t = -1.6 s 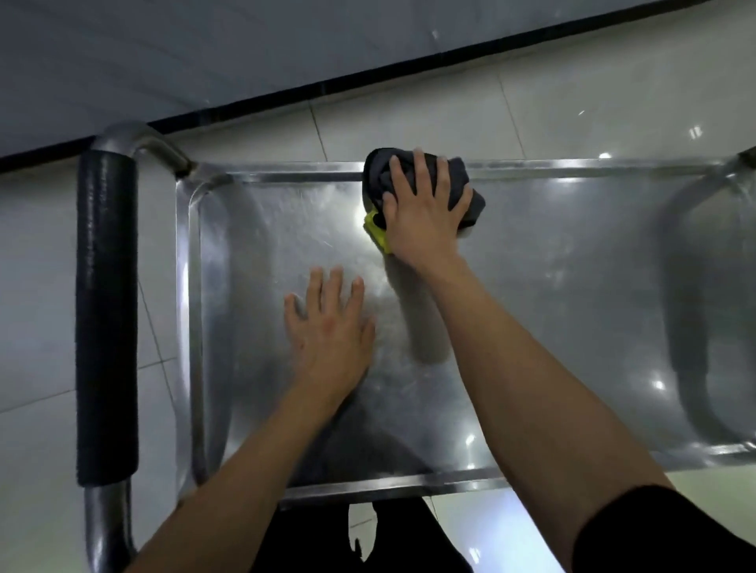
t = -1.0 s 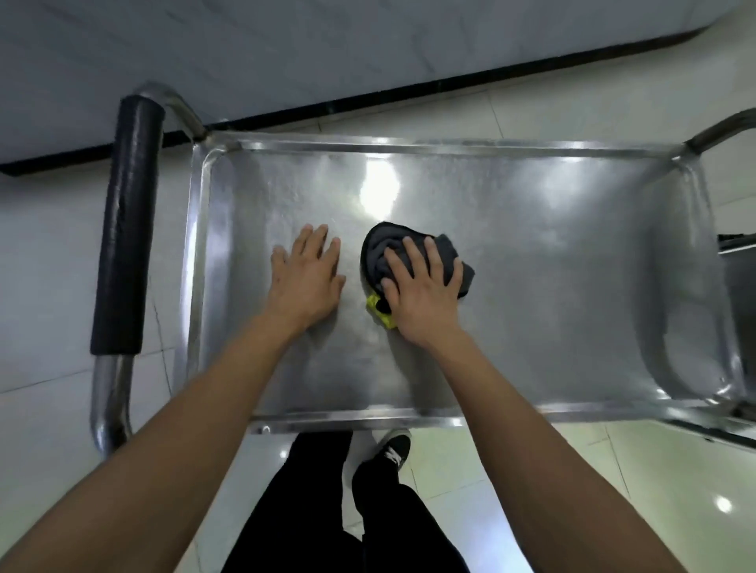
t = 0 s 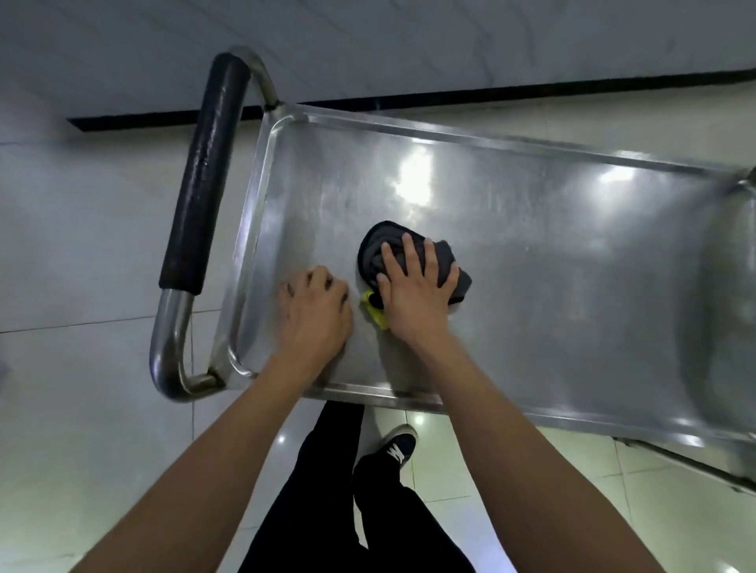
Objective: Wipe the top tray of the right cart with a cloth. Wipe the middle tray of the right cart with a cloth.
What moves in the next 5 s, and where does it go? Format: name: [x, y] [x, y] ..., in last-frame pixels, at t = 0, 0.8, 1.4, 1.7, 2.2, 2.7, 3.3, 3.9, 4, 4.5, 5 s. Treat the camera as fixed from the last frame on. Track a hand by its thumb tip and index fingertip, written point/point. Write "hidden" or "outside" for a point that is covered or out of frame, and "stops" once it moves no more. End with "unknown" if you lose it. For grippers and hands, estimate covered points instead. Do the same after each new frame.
dark grey and yellow cloth: [408, 267] [397, 130] [348, 191] [343, 198] [267, 347] [290, 233] [332, 132] [451, 236] [460, 272] [464, 341] [482, 449]
left hand: [344, 301]/[338, 295] [345, 268]/[336, 267] [363, 354]/[350, 336] [367, 369]/[350, 349] [376, 389]/[355, 361] [373, 366]/[361, 350] [423, 302]/[380, 278] [411, 318]/[380, 280] [402, 326]/[379, 284] [390, 375]/[384, 355] [408, 516]/[403, 479]
right hand: [384, 277]/[388, 248] [380, 136]/[378, 106] [342, 220]/[339, 182] [330, 231]/[307, 204] [273, 380]/[230, 376] [291, 258]/[256, 247] [326, 154]/[305, 133] [437, 258]/[426, 227] [443, 295]/[436, 262] [441, 368]/[448, 330] [480, 468]/[477, 434]

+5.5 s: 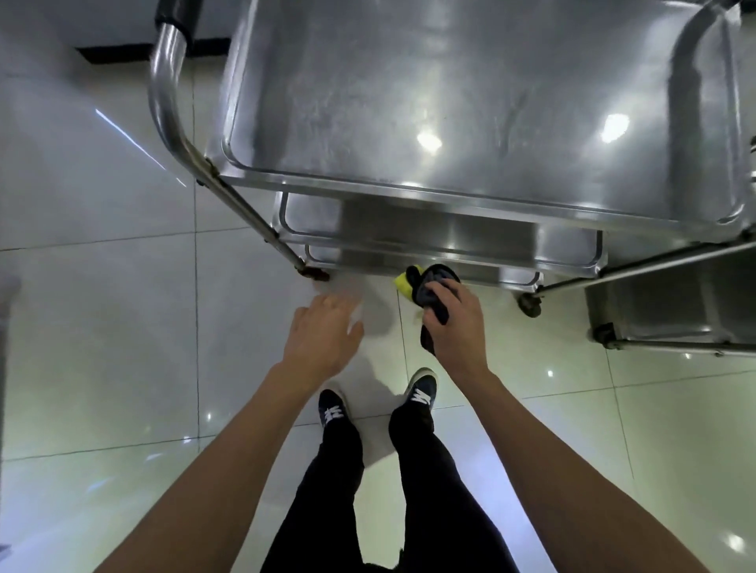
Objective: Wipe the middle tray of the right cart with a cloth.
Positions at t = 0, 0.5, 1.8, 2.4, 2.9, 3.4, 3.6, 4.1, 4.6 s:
dark grey and yellow cloth: [431, 295] [402, 289] [409, 234] [406, 243] [395, 241] [328, 224] [309, 222] [361, 231] [468, 235]
left hand: [357, 320]/[357, 294] [336, 302]/[336, 283] [325, 255]/[324, 245] [334, 276]/[329, 257] [316, 271]/[313, 257] [311, 279]/[309, 259] [311, 281]/[308, 260] [337, 270]/[332, 260] [405, 257]/[399, 259]
right hand: [428, 309]/[429, 286] [400, 297]/[401, 278] [397, 238]/[402, 220] [391, 244]/[393, 222] [386, 241]/[383, 223] [310, 229]/[305, 210] [289, 230]/[282, 212] [346, 237]/[346, 226] [455, 238]/[454, 222]

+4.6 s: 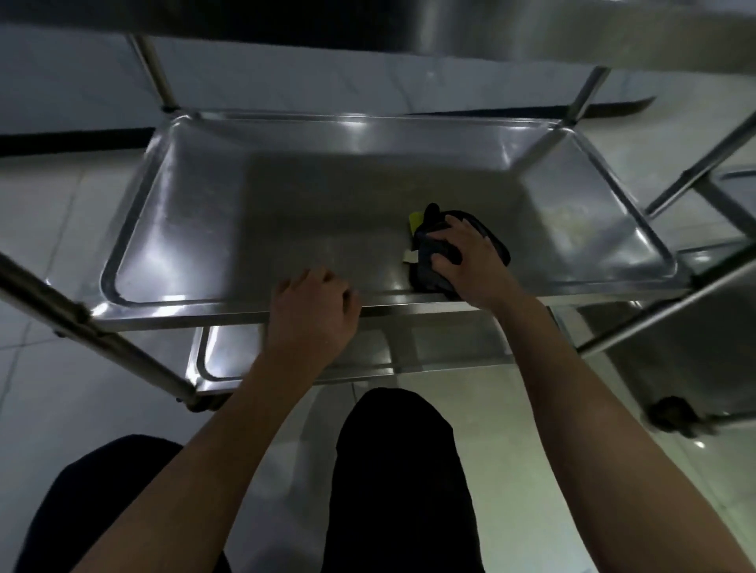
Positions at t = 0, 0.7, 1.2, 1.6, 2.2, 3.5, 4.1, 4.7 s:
dark grey and yellow cloth: [455, 249] [373, 232] [339, 244] [323, 258] [177, 232] [415, 226] [415, 222] [224, 209]
left hand: [351, 293]/[340, 303] [204, 283]/[203, 287] [199, 305]/[199, 311] [182, 314]/[171, 320] [168, 324]/[156, 306] [302, 293]/[295, 300] [282, 277]/[276, 282] [171, 283]/[170, 281]
right hand: [433, 257]/[428, 234] [351, 233]/[342, 212] [316, 246]/[303, 225] [295, 260]/[292, 233] [137, 239]/[130, 218] [393, 228]/[389, 207] [389, 223]/[386, 204] [188, 218]/[185, 198]

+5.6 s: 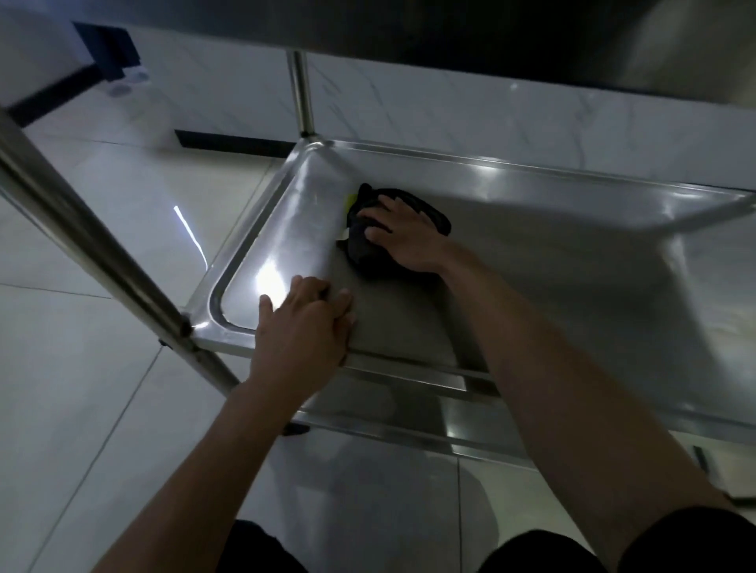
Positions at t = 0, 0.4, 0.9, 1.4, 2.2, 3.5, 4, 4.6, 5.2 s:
dark grey and yellow cloth: [393, 229] [537, 271] [587, 345] [513, 345] [515, 348] outside [641, 349] [464, 301] [709, 356]
left hand: [346, 318]/[346, 299] [369, 310]/[367, 296] [366, 309]/[365, 301] [298, 305]/[298, 303] [419, 371]/[411, 369] [522, 392]/[492, 397] [499, 372]/[483, 367] [416, 363]/[403, 351] [563, 380]/[541, 376]
right hand: [367, 231]/[359, 216] [511, 270]/[498, 249] [561, 349]/[537, 316] [478, 348]/[466, 318] [484, 354]/[470, 321] outside [608, 344]/[590, 312] [437, 300]/[421, 278] [682, 344]/[663, 314]

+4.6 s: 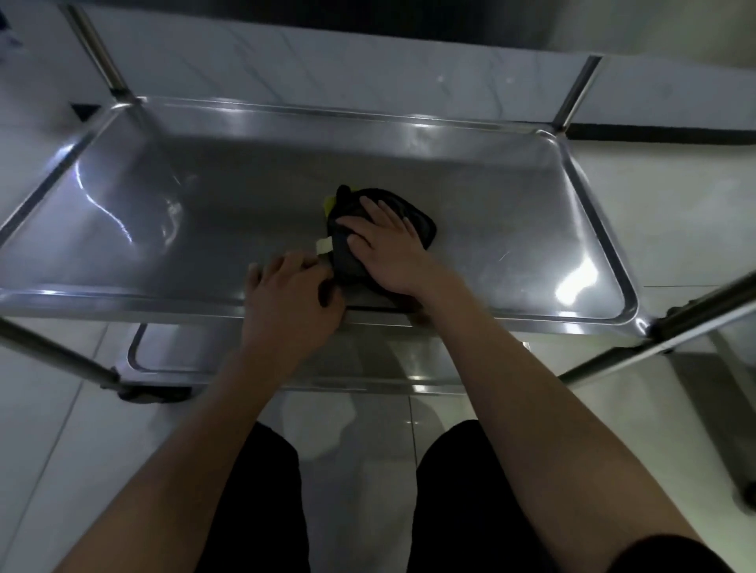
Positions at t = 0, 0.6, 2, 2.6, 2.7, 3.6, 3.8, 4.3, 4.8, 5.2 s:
dark grey and yellow cloth: [377, 234] [572, 254] [335, 201] [444, 207] [470, 209] [633, 285] [630, 297] [561, 306] [549, 301] [516, 301]
left hand: [334, 288]/[325, 283] [458, 286]/[444, 287] [338, 267]/[336, 247] [415, 268]/[414, 248] [475, 287]/[463, 273] [551, 330]/[516, 274] [551, 332]/[514, 277] [479, 326]/[460, 285] [477, 318]/[454, 290] [434, 332]/[429, 300]
right hand: [351, 235]/[338, 219] [551, 247]/[540, 226] [312, 207]/[291, 194] [424, 206]/[413, 187] [452, 209]/[441, 190] [611, 288]/[598, 262] [602, 299]/[589, 275] [520, 315]/[526, 285] [504, 315]/[516, 281] [507, 331]/[503, 300]

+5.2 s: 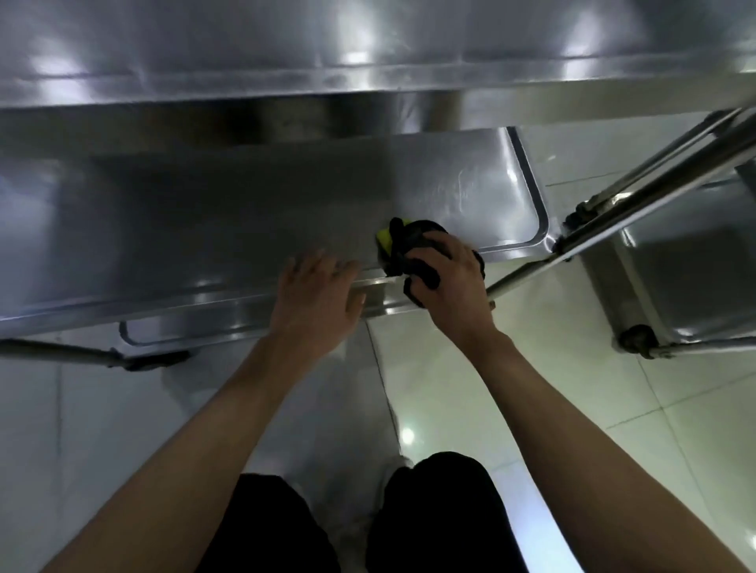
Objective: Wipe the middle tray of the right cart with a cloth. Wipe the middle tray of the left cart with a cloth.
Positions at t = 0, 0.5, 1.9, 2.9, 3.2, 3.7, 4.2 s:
dark grey and yellow cloth: [423, 256] [432, 323] hidden hidden hidden outside outside
left hand: [360, 295]/[354, 265] [259, 393]/[250, 326] unknown
right hand: [417, 282]/[413, 257] [434, 393]/[409, 327] unknown

